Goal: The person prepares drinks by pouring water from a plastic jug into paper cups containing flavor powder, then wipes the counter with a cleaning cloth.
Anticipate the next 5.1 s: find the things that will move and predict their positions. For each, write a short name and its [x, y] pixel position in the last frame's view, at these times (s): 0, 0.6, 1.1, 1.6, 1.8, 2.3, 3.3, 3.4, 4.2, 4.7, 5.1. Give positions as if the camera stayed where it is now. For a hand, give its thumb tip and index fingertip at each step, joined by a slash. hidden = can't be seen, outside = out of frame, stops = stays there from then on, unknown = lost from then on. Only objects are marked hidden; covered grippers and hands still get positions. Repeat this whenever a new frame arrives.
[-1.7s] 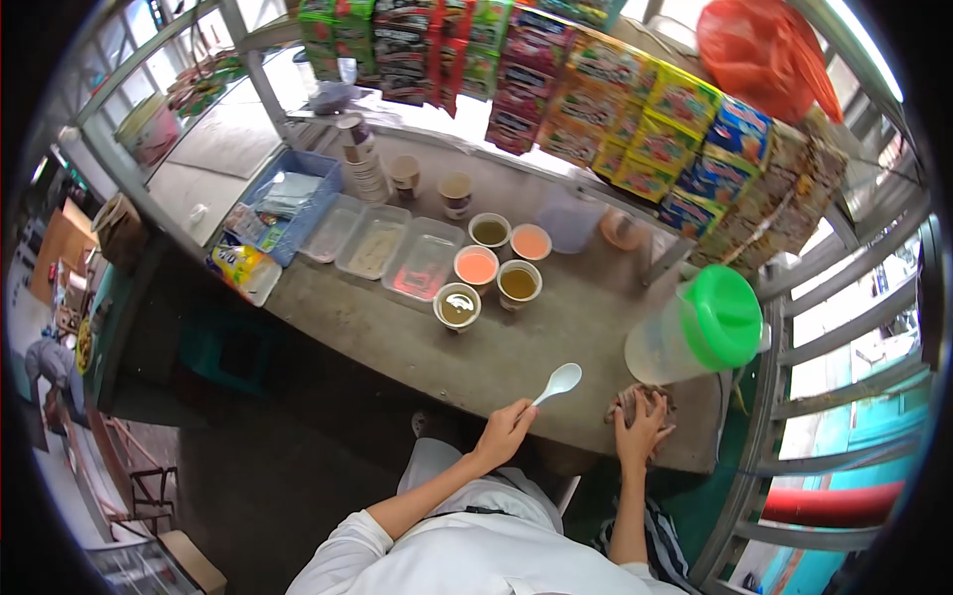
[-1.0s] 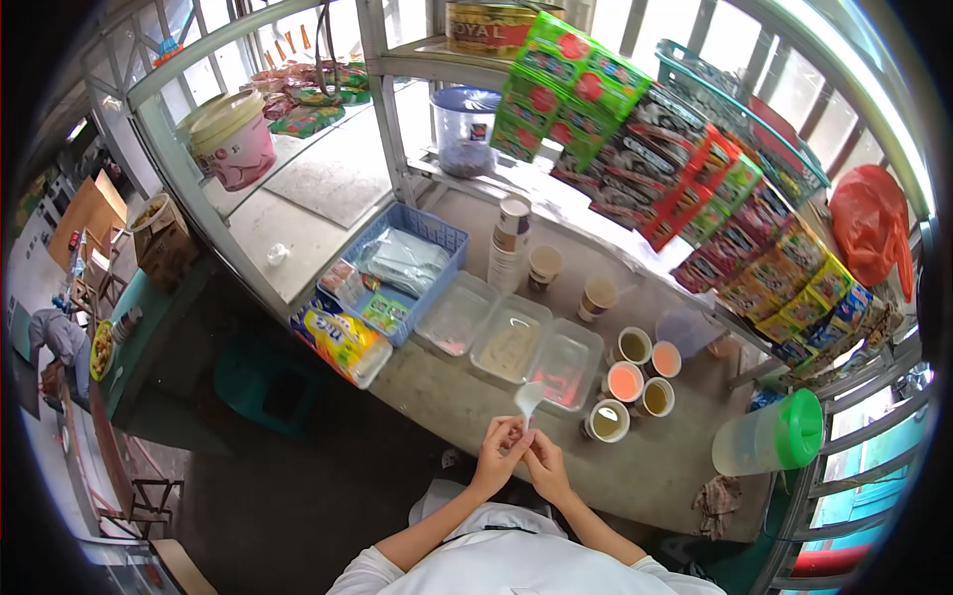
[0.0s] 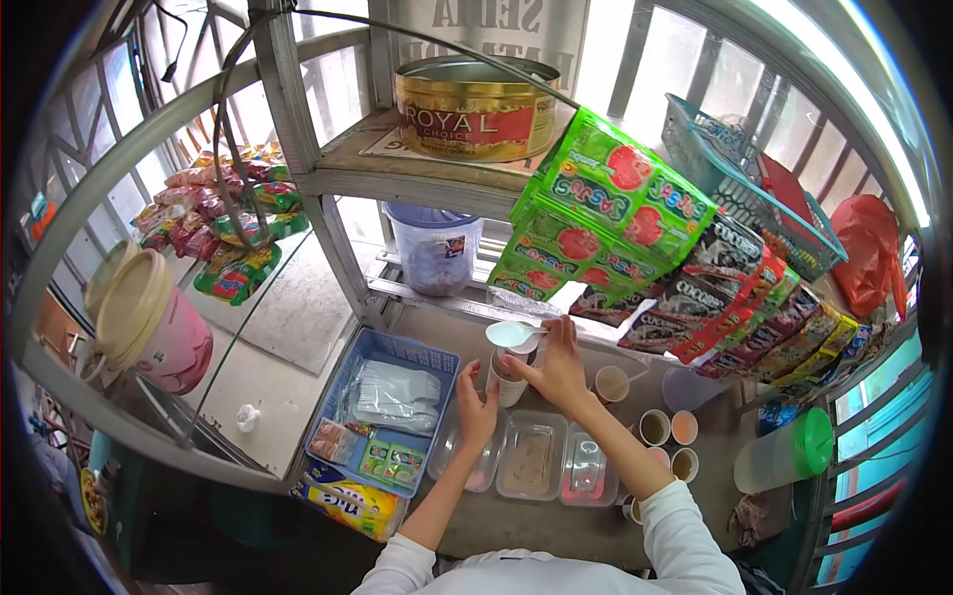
white plastic spoon: [520, 333] [521, 336] [515, 348] [517, 347] [520, 344] [518, 326] [554, 309] stops
tall stack of paper cups: [509, 375] [509, 370] [512, 365] [510, 366] [510, 365] stops
left hand: [495, 383]/[477, 363] [500, 381]/[487, 364] [504, 379]/[487, 363] [503, 377]/[485, 358] [506, 375]/[486, 356] [507, 369]/[490, 350] [525, 377]/[497, 342] [525, 378]/[496, 343] [521, 378]/[498, 345] [522, 382]/[501, 344] [524, 386]/[502, 345]

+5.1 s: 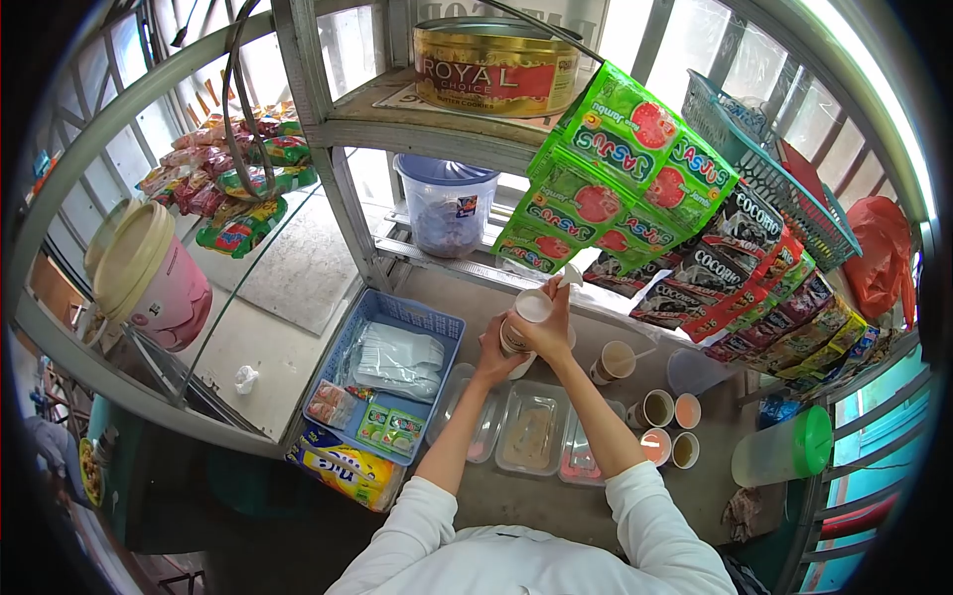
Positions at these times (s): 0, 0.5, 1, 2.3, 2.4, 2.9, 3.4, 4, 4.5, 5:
white plastic spoon: [569, 278] [579, 301] [589, 326] [578, 437] stops
tall stack of paper cups: [521, 327] [520, 328] [520, 331] [515, 332] [516, 329] [515, 330] [535, 343] [544, 362] [541, 369] [534, 367]
left hand: [530, 355]/[509, 312] [531, 357]/[507, 315] [540, 363]/[504, 316] [532, 365]/[506, 328] [532, 366]/[507, 330] [532, 364]/[507, 330] [535, 369]/[512, 323] [532, 386]/[530, 336] [531, 389]/[534, 345] [528, 384]/[532, 345]
right hand: [507, 313]/[547, 282] [507, 322]/[541, 290] [595, 374]/[608, 359] [581, 467]/[591, 452] [576, 467]/[585, 450] [577, 463]/[580, 447] [535, 365]/[579, 316] [559, 377]/[586, 352] [561, 396]/[585, 368] [552, 396]/[568, 369]

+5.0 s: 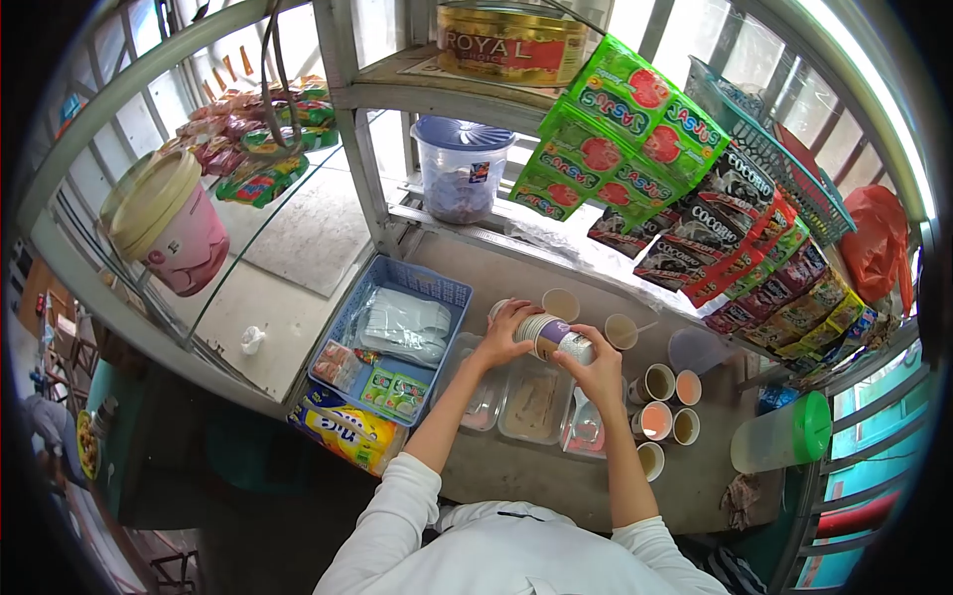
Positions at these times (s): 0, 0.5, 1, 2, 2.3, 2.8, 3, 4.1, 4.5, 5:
tall stack of paper cups: [539, 330] [534, 312] [526, 299] [515, 285] [511, 285] [514, 282] [511, 290] [513, 299] stops
purple and white paper coffee cup: hidden hidden hidden hidden hidden [534, 256] [535, 266] [543, 497] [550, 511] [549, 522]
left hand: [533, 349]/[537, 311] [529, 336]/[523, 290] [541, 319]/[517, 277] [533, 309]/[501, 269] [531, 309]/[506, 271] [533, 314]/[513, 275] [534, 319]/[513, 274] [576, 542]/[546, 499] [568, 560]/[578, 522] [553, 555]/[574, 531]
right hand: [557, 355]/[573, 331] [536, 310]/[556, 287] [519, 285]/[541, 268] [501, 265]/[532, 241] [500, 266]/[516, 245] [513, 257]/[514, 229] [509, 278]/[517, 235] [593, 494]/[569, 468] [616, 577]/[615, 538] outside/[608, 556]

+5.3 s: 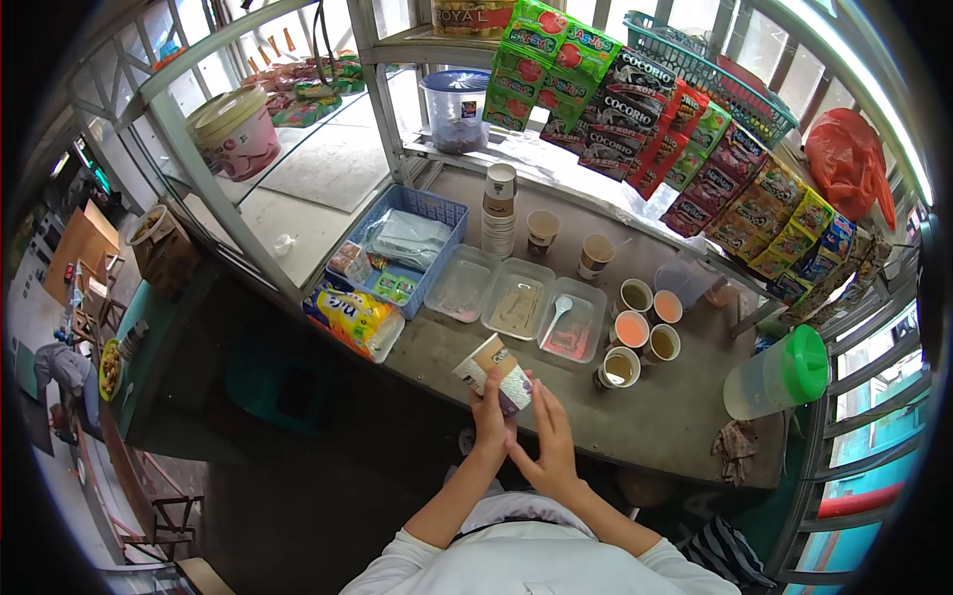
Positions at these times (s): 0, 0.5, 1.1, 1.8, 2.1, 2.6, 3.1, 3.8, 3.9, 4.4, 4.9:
tall stack of paper cups: [499, 213] [499, 213] [499, 213] [499, 213] [499, 213] [499, 211] [518, 214] [528, 217] [528, 216] [540, 235] [571, 270]
purple and white paper coffee cup: [496, 376] [456, 329] [454, 316] [568, 342] [501, 342] [482, 335] [481, 327] stops
left hand: [489, 371]/[499, 363] [438, 324]/[472, 326] [436, 307]/[454, 301] [571, 352]/[535, 321] [513, 357]/[479, 332] [499, 361]/[459, 328] [485, 253]/[462, 234] [501, 245]/[481, 210] [500, 239]/[480, 202] [508, 221]/[478, 184] [526, 257]/[491, 208]
right hand: [509, 443]/[537, 388] [529, 332]/[519, 344] [489, 337]/[489, 337] [620, 381]/[613, 371] [604, 300]/[605, 272] [490, 203]/[505, 169] [538, 202]/[569, 189] [539, 201]/[573, 191] [545, 199]/[579, 193] [588, 222]/[620, 220] [609, 266]/[671, 250]

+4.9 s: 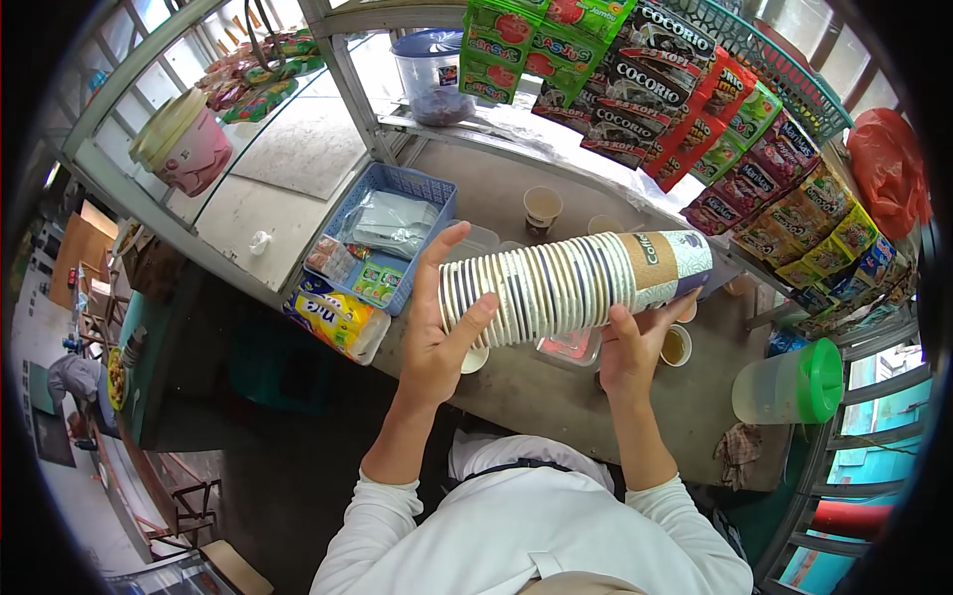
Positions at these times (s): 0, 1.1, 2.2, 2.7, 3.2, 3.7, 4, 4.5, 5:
tall stack of paper cups: [569, 284] [608, 312] [547, 359] [534, 362] [512, 347] [469, 336] [478, 337] [511, 354] [553, 250]
short stack of paper cups: hidden hidden [703, 293] [676, 297] [649, 294] [626, 300] [625, 300] [631, 298] hidden
left hand: [500, 307]/[457, 230] [559, 375]/[487, 299] [509, 372]/[478, 329] [486, 364]/[473, 336] [460, 348]/[452, 336] [408, 343]/[426, 322] [419, 349]/[422, 337] [479, 362]/[456, 350] [475, 261]/[474, 260]
right hand: [614, 305]/[693, 271] [577, 369]/[698, 310] [706, 350]/[689, 261] [739, 328]/[667, 263] [711, 296]/[639, 263] [687, 297]/[610, 268] [689, 297]/[610, 266] [550, 363]/[663, 303] [526, 291]/[581, 211]

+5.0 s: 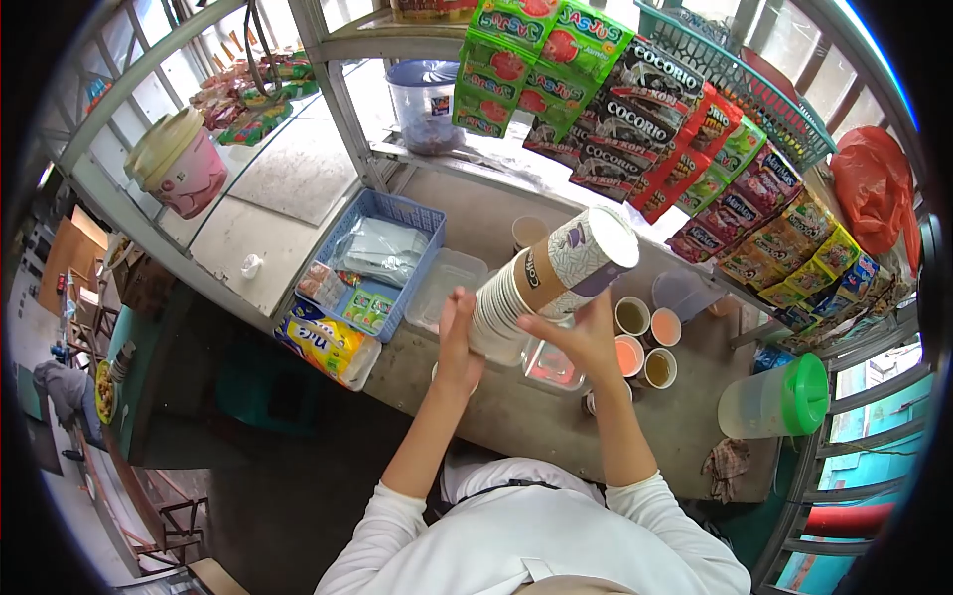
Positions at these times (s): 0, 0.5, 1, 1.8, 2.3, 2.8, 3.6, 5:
white plastic spoon: [547, 332] [547, 332] [547, 332] [547, 332] [547, 332] [554, 334] [555, 355] [545, 376]
tall stack of paper cups: [542, 283] [496, 222] [485, 221] stops
purple and white paper coffee cup: [451, 369] [451, 369] [451, 369] [462, 369] [475, 405] [463, 422] [470, 378] [495, 382]
left hand: [467, 294]/[465, 292] [462, 202]/[482, 204] [429, 266]/[442, 259] [453, 356]/[455, 339] [465, 388]/[472, 385] [469, 422]/[443, 395] [478, 384]/[469, 353] [492, 401]/[492, 357]
right hand: [517, 326]/[569, 247] [472, 232]/[508, 188] [461, 233]/[498, 194] [475, 393]/[487, 356] [493, 454]/[494, 412] [545, 367]/[538, 354] [557, 372]/[559, 367] [573, 396]/[558, 392]

